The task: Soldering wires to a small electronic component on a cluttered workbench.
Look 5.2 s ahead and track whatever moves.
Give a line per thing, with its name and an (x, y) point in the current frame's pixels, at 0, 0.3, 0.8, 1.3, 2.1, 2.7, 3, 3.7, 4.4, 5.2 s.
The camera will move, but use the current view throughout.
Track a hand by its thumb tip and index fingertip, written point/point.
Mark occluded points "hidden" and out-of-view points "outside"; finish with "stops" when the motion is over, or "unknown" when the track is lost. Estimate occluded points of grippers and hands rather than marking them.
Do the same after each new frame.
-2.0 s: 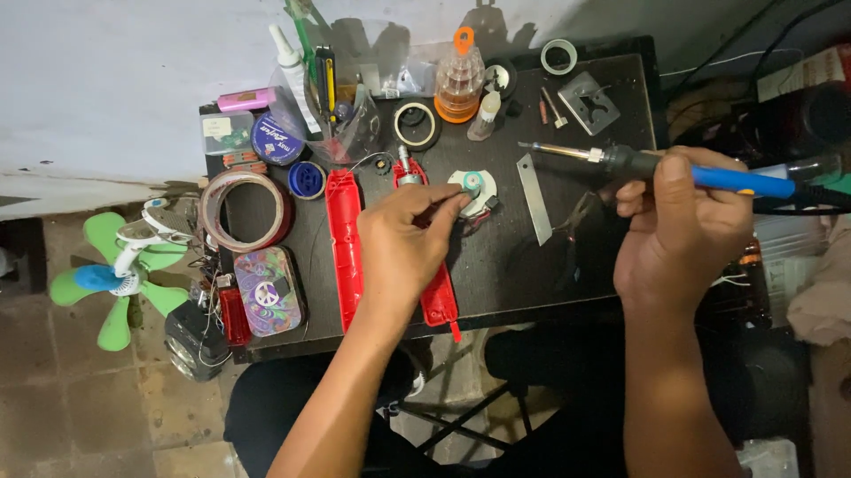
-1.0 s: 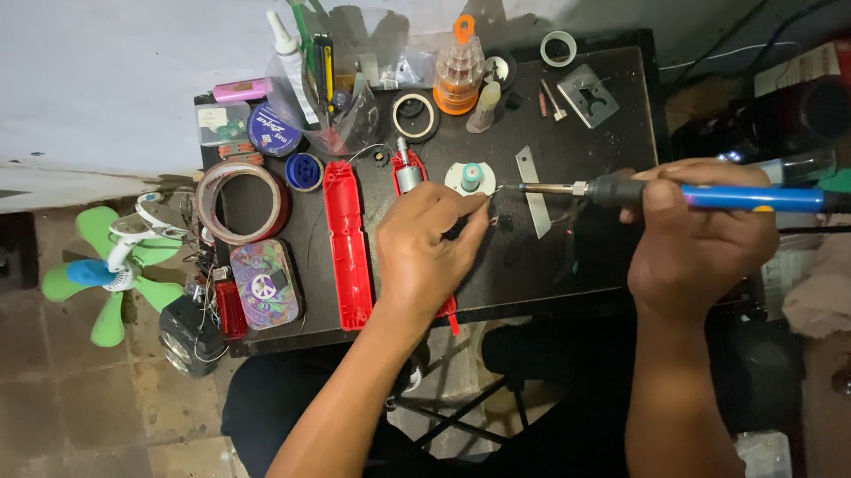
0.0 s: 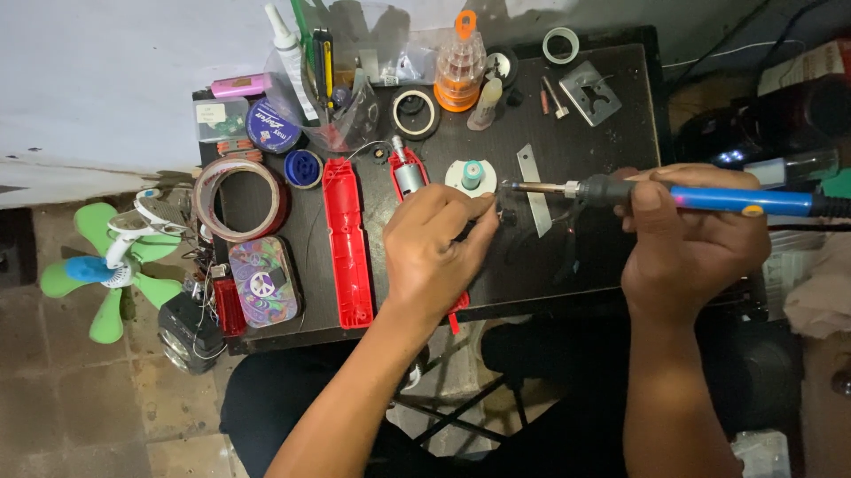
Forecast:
blue-handled soldering iron: (641, 194) (643, 194) (650, 189) (673, 186) (651, 193) (654, 193) (650, 192) (648, 195) (674, 187) (639, 204)
right hand: (643, 176)/(663, 189) (646, 171)/(663, 190) (658, 166)/(671, 183) (681, 163)/(690, 187) (660, 172)/(661, 186) (664, 171)/(674, 187) (658, 170)/(673, 187) (657, 177)/(677, 188) (689, 167)/(705, 184) (645, 197)/(671, 201)

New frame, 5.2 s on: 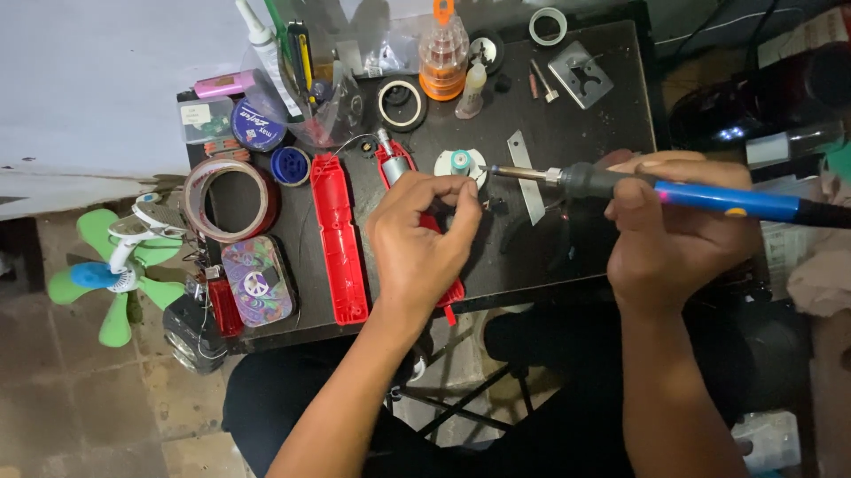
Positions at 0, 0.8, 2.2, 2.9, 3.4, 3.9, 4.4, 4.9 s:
blue-handled soldering iron: (625, 187) (613, 194) (619, 161) (632, 162) (588, 191) (546, 198) (545, 199) (636, 190)
thin wire lead with small black switch: (477, 183) (474, 181) (468, 193) (480, 207) (492, 211) (493, 214) (497, 214) (480, 198)
left hand: (466, 187)/(469, 192) (461, 184)/(467, 191) (446, 172)/(446, 173) (470, 209)/(474, 208) (483, 219)/(487, 208) (486, 218)/(488, 210) (488, 220)/(490, 215) (467, 191)/(472, 185)
right hand: (630, 179)/(657, 182) (609, 184)/(643, 182) (622, 142)/(635, 150) (631, 154)/(647, 150) (565, 213)/(573, 207) (502, 219)/(510, 208) (509, 216)/(513, 208) (642, 216)/(600, 219)

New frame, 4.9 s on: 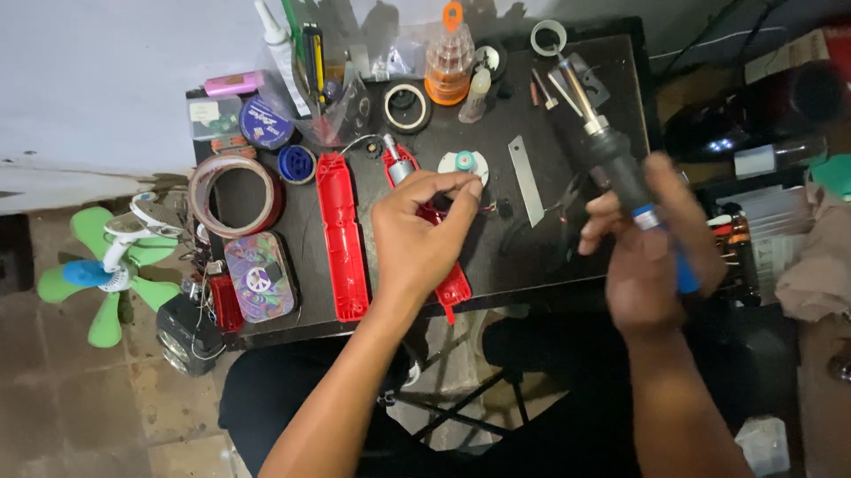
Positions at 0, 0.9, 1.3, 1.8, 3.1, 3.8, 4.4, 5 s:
blue-handled soldering iron: (633, 190) (589, 236) (587, 237) (581, 238) (582, 241) stops
right hand: (639, 214)/(598, 217) (592, 236)/(584, 214) (591, 237)/(581, 219) (584, 241)/(580, 219) (585, 244)/(579, 232) (580, 246)/(577, 227) (580, 248)/(578, 226) (586, 244)/(586, 223)

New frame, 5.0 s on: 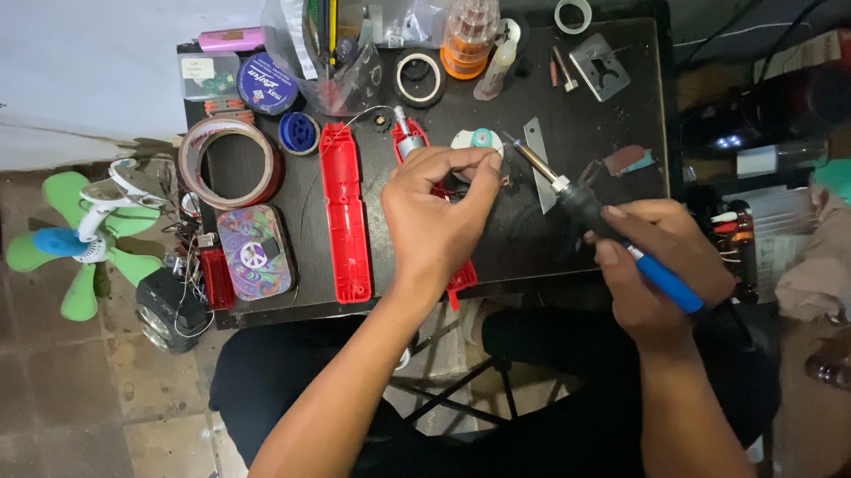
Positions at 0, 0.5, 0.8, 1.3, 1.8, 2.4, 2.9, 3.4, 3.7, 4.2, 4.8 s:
blue-handled soldering iron: (609, 232) (606, 238) (611, 234) (657, 224) (697, 205) (696, 199) (660, 195) (654, 162) (653, 160) (643, 158) (640, 149)
thin wire lead with small black switch: (503, 159) (507, 159) (508, 158) (514, 156) (524, 158) (487, 177) (493, 167) stops
left hand: (490, 162)/(492, 164) (494, 164)/(498, 163) (495, 163)/(498, 162) (501, 163)/(506, 163) (512, 160)/(510, 159) (471, 158)/(469, 153) (471, 150)/(474, 146) (467, 146)/(473, 143) (467, 147)/(475, 147) (466, 147)/(473, 138) (464, 144)/(469, 146)
right hand: (609, 234)/(610, 212) (607, 239)/(607, 221) (611, 235)/(613, 218) (656, 225)/(657, 203) (706, 206)/(685, 181) (701, 197)/(685, 177) (661, 194)/(647, 178) (635, 171)/(650, 140) (637, 168)/(652, 137) (623, 161)/(634, 131) (624, 152)/(632, 125)

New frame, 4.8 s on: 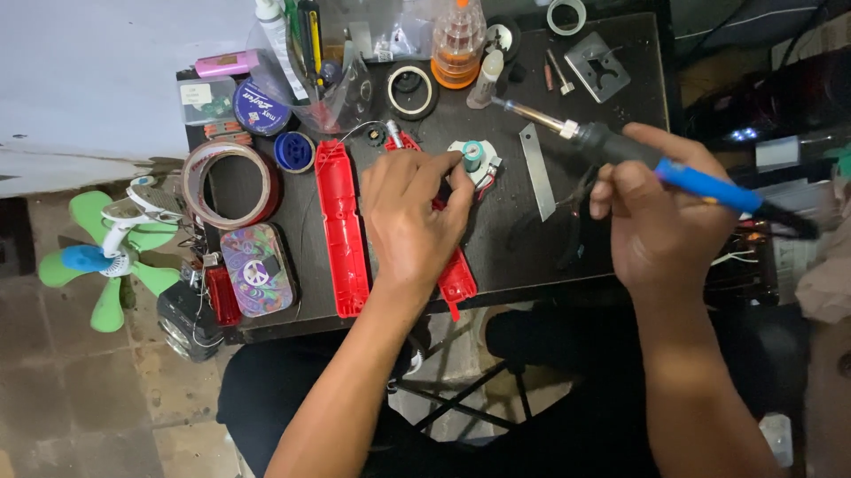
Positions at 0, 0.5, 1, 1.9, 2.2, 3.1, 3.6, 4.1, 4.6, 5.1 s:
blue-handled soldering iron: (636, 158) (678, 145) (627, 193) (547, 229) (544, 214) (612, 175) (595, 177) (581, 179) (627, 156) (616, 150)
thin wire lead with small black switch: (479, 182) (487, 212) (513, 217) (504, 229) (502, 227) (474, 196) (482, 189) stops
left hand: (453, 160)/(457, 162) (467, 199)/(471, 190) (502, 227)/(503, 224) (493, 225)/(496, 224) (494, 217)/(493, 220) (460, 170)/(462, 164) (464, 168)/(468, 159) stops
right hand: (618, 161)/(627, 133) (679, 143)/(669, 124) (609, 198)/(611, 175) (525, 225)/(518, 223) (520, 213)/(514, 215) (594, 183)/(605, 152) (589, 181)/(599, 151) (573, 189)/(580, 159) (626, 155)/(620, 136) (619, 145)/(608, 130)

